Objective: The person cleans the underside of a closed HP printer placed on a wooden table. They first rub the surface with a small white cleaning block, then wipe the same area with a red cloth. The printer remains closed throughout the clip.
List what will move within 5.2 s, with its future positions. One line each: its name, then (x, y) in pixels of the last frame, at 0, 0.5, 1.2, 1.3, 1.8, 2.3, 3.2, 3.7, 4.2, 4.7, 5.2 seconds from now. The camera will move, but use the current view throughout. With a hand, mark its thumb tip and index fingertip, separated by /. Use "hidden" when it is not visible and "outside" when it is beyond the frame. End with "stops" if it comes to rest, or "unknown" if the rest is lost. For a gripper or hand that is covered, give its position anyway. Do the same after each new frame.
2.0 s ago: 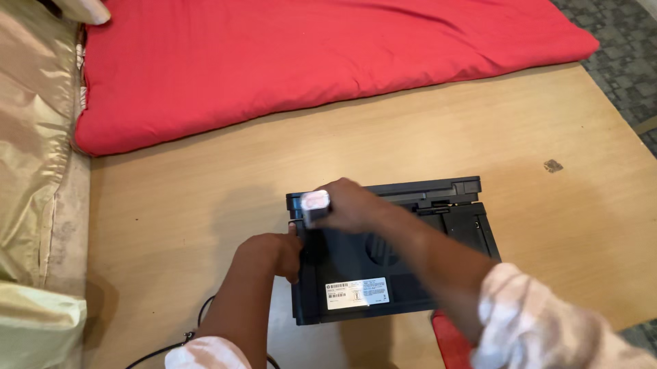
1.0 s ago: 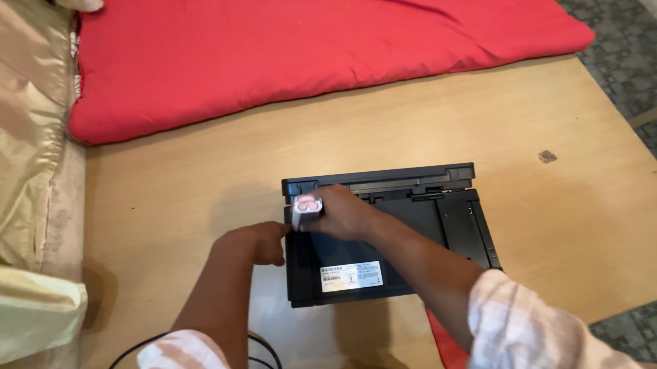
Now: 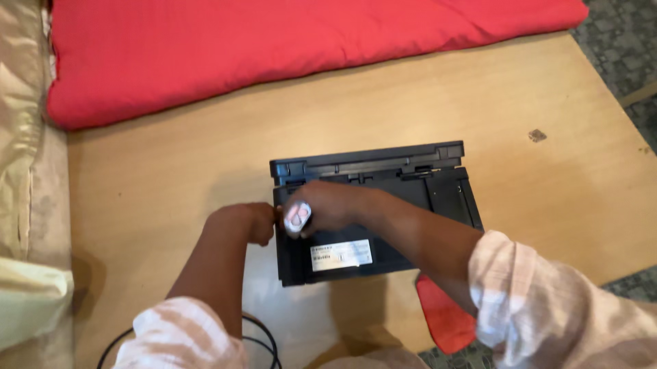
small white cleaning brush with clear pink cap: (297, 218) (273, 273) (300, 234) (310, 214) (313, 206) (307, 225) (312, 217) (308, 194) (308, 187) (352, 184) (367, 176)
left hand: (261, 245)/(279, 224) (272, 248)/(290, 209) (263, 240)/(285, 210) (268, 236)/(288, 210) (269, 222)/(292, 196) (270, 221)/(292, 206) (270, 220)/(293, 205) (270, 218)/(289, 207) (273, 217)/(290, 209) (278, 217)/(290, 209) (274, 227)/(283, 223)
right hand: (307, 238)/(287, 230) (283, 294)/(269, 279) (297, 253)/(288, 235) (307, 232)/(295, 215) (314, 225)/(299, 211) (316, 242)/(294, 236) (319, 230)/(298, 225) (314, 197)/(296, 195) (308, 206)/(290, 188) (353, 204)/(348, 190) (359, 193)/(357, 180)

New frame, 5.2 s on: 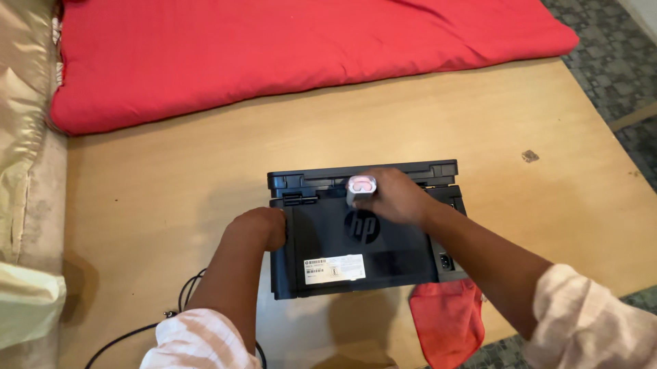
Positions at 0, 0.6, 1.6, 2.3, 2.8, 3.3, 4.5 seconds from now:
small white cleaning brush with clear pink cap: (361, 190) (332, 181) (299, 188) (310, 183) (322, 183) (320, 188) (405, 185)
left hand: (268, 237)/(277, 233) (273, 237)/(281, 229) (272, 231)/(282, 223) (271, 224)/(288, 203) (271, 227)/(292, 210) (272, 227)/(289, 214) (330, 232)/(330, 203)
right hand: (353, 206)/(352, 193) (327, 199)/(324, 181) (294, 207)/(297, 188) (312, 201)/(310, 183) (323, 202)/(322, 189) (317, 202)/(314, 188) (403, 197)/(398, 181)

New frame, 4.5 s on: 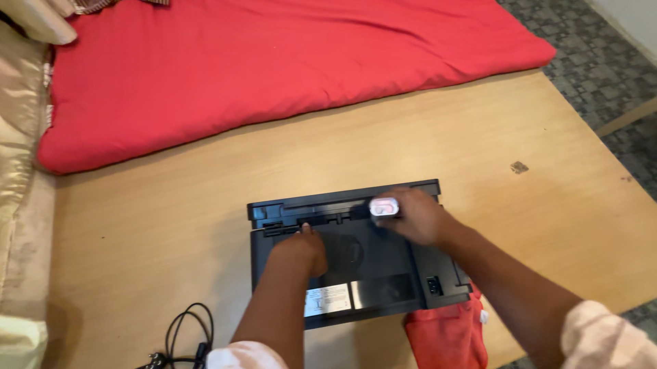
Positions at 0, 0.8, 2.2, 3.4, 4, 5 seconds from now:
small white cleaning brush with clear pink cap: (383, 208) (400, 199) (407, 204) (399, 224) (413, 240) (414, 263)
left hand: (311, 261)/(312, 229) (305, 254)/(306, 230) (294, 250)/(307, 227) (297, 252)/(303, 238) (303, 261)/(314, 233) (302, 277)/(312, 258)
right hand: (382, 221)/(376, 204) (393, 218)/(386, 204) (402, 219)/(392, 204) (402, 243)/(395, 235) (411, 264)/(400, 248) (410, 282)/(402, 264)

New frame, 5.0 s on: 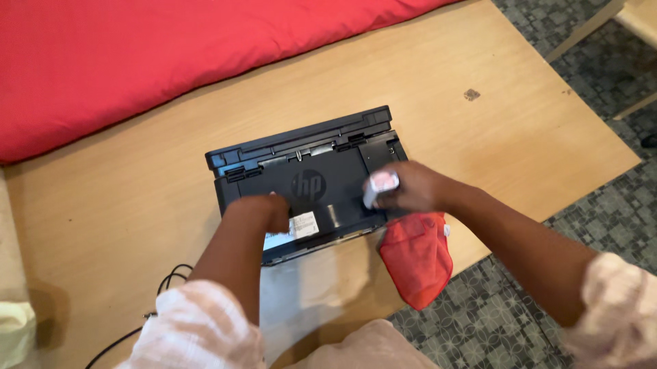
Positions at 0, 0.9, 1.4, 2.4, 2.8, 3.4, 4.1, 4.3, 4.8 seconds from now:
small white cleaning brush with clear pink cap: (380, 188) (359, 170) (372, 166) (375, 156) (369, 143) (355, 141) (348, 175) (363, 159) (415, 150)
left hand: (278, 218)/(287, 202) (279, 260)/(256, 195) (272, 243)/(260, 200) (258, 219)/(254, 200) (288, 223)/(245, 184) (290, 229)/(246, 187) (289, 238)/(247, 188) (285, 241)/(247, 189) (279, 244)/(246, 188)
right hand: (378, 204)/(370, 191) (348, 182)/(346, 161) (362, 182)/(355, 164) (365, 173)/(377, 164) (356, 158)/(369, 153) (344, 158)/(344, 144) (333, 194)/(333, 171) (347, 172)/(350, 154) (412, 160)/(408, 140)

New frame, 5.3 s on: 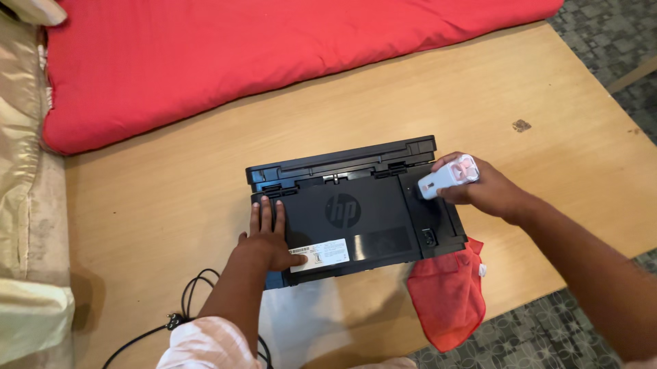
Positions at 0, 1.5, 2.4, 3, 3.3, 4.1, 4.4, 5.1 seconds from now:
small white cleaning brush with clear pink cap: (448, 176) (453, 213) (430, 188) (455, 203) (439, 220) (415, 190) (436, 181) (410, 181)
left hand: (305, 264)/(278, 203) (314, 250)/(297, 203) (389, 207)/(386, 198) (287, 243)/(291, 196) (285, 242)/(291, 202) (279, 244)/(288, 211) (274, 245)/(282, 218) (279, 228)/(278, 201)
right hand: (443, 198)/(434, 172) (449, 219)/(444, 200) (418, 194)/(417, 181) (437, 216)/(444, 201) (424, 236)/(424, 218) (404, 208)/(404, 188) (426, 201)/(427, 183) (398, 199)/(404, 185)

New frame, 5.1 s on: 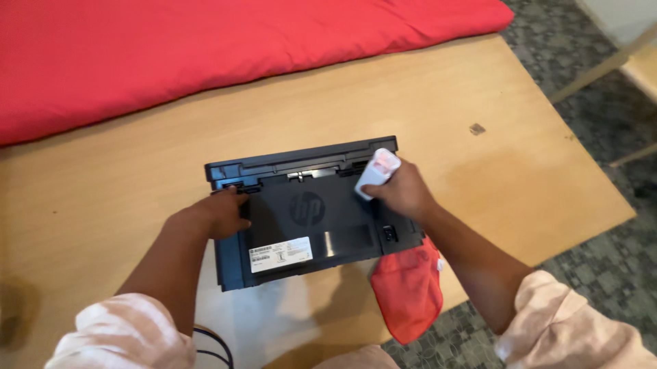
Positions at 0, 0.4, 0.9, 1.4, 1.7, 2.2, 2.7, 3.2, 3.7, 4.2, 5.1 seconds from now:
small white cleaning brush with clear pink cap: (377, 174) (379, 162) (402, 188) (385, 187) (381, 175) (370, 167) (361, 221) (367, 211) (298, 265) (327, 252) (352, 196)
left hand: (246, 224)/(245, 196) (247, 224)/(247, 196) (248, 221)/(247, 197) (249, 219)/(248, 197) (249, 219)/(248, 198) (250, 220)/(248, 200) (249, 219)/(247, 201) (244, 235)/(246, 204) (237, 251)/(245, 218) (234, 255)/(243, 221) (240, 228)/(244, 211)
right hand: (365, 192)/(371, 178) (369, 180)/(374, 160) (395, 206)/(392, 186) (381, 207)/(374, 185) (375, 194)/(370, 173) (363, 190)/(359, 172) (364, 247)/(353, 229) (363, 235)/(356, 215) (296, 282)/(289, 264) (318, 274)/(314, 252) (347, 214)/(346, 194)

